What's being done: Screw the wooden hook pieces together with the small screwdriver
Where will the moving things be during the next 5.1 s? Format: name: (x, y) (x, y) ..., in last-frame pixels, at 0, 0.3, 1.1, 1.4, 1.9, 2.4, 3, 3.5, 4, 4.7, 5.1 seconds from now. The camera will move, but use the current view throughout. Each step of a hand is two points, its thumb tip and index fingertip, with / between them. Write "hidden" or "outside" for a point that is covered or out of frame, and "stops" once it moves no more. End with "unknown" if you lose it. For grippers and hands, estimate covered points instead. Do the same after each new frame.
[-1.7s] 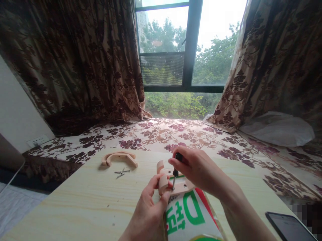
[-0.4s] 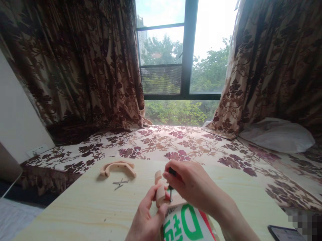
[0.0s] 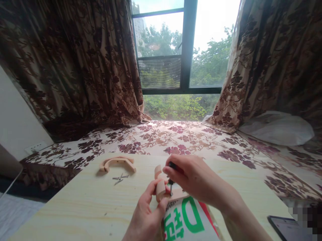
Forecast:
left hand: (172, 191)/(170, 191) (172, 191)/(170, 192) (172, 191)/(170, 192) (173, 191)/(170, 191) (172, 192)/(170, 191) (173, 192)/(169, 193) (173, 192)/(170, 191) (162, 211)/(172, 183) (163, 208)/(171, 195) (170, 199)/(168, 185) (170, 199)/(168, 188)
right hand: (166, 169)/(172, 176) (165, 169)/(168, 171) (168, 164)/(176, 173) (168, 166)/(170, 173) (168, 171)/(167, 176) (167, 172)/(170, 178) (166, 171)/(169, 177) (166, 171)/(169, 180) (169, 174)/(170, 181) (165, 174)/(164, 176) (165, 166)/(171, 170)

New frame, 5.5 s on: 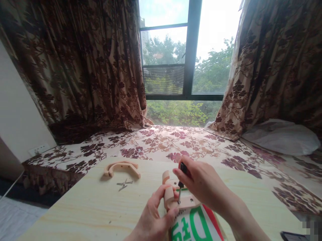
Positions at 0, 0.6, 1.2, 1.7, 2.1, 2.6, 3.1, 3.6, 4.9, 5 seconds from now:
right hand: (176, 169)/(182, 174) (175, 172)/(178, 176) (177, 176)/(176, 181) (179, 177)/(176, 175) (181, 173)/(182, 173) (176, 174)/(181, 178) (178, 170)/(180, 171) (176, 173)/(182, 176) (179, 179)/(183, 185) (179, 177)/(185, 183)

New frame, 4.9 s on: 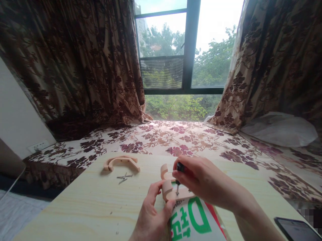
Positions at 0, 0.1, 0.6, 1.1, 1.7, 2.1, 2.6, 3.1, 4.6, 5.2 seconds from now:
right hand: (177, 172)/(180, 178) (176, 170)/(183, 175) (175, 169)/(180, 172) (173, 167)/(179, 173) (172, 168)/(180, 174) (174, 171)/(170, 169) (174, 171)/(172, 174) (175, 170)/(178, 176) (174, 174)/(179, 177) (173, 170)/(180, 175)

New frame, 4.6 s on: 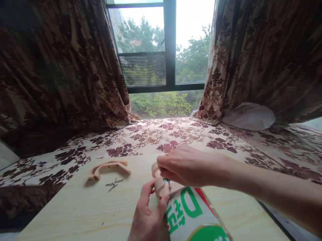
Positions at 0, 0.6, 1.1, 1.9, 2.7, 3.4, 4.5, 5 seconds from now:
right hand: (164, 171)/(170, 174) (163, 168)/(170, 171) (169, 170)/(172, 172) (168, 169)/(171, 168) (167, 169)/(174, 171) (165, 168)/(172, 169) (165, 166)/(172, 166) (164, 166)/(171, 169)

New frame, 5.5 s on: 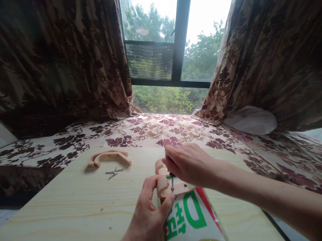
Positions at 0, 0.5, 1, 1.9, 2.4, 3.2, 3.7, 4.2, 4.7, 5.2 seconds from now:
small screwdriver: (173, 173) (175, 173) (176, 176) (176, 175) (178, 171) (176, 179) (177, 175) stops
left hand: (171, 193)/(166, 184) (171, 194)/(167, 184) (171, 193)/(165, 183) (171, 192)/(164, 175) (172, 190)/(166, 176) stops
right hand: (165, 161)/(174, 165) (169, 156)/(178, 165) (172, 168)/(183, 174) (177, 170)/(182, 175) (175, 162)/(181, 167) (174, 175)/(181, 178) (173, 168)/(182, 171) (173, 164)/(183, 168) (170, 168)/(178, 169) (172, 170)/(178, 172)

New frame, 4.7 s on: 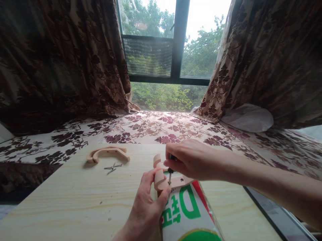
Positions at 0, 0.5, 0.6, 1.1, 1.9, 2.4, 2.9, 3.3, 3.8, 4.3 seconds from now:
small screwdriver: (171, 167) (171, 168) (172, 166) (169, 169) (170, 167) (171, 170) (172, 167) (170, 168) (169, 177) hidden
right hand: (167, 162)/(174, 163) (168, 163)/(174, 166) (168, 158)/(175, 161) (169, 163)/(172, 167) (166, 159)/(173, 165) (173, 167)/(175, 172) (176, 164)/(174, 167) (170, 166)/(177, 167) (172, 167)/(175, 171) (172, 169)/(179, 173)

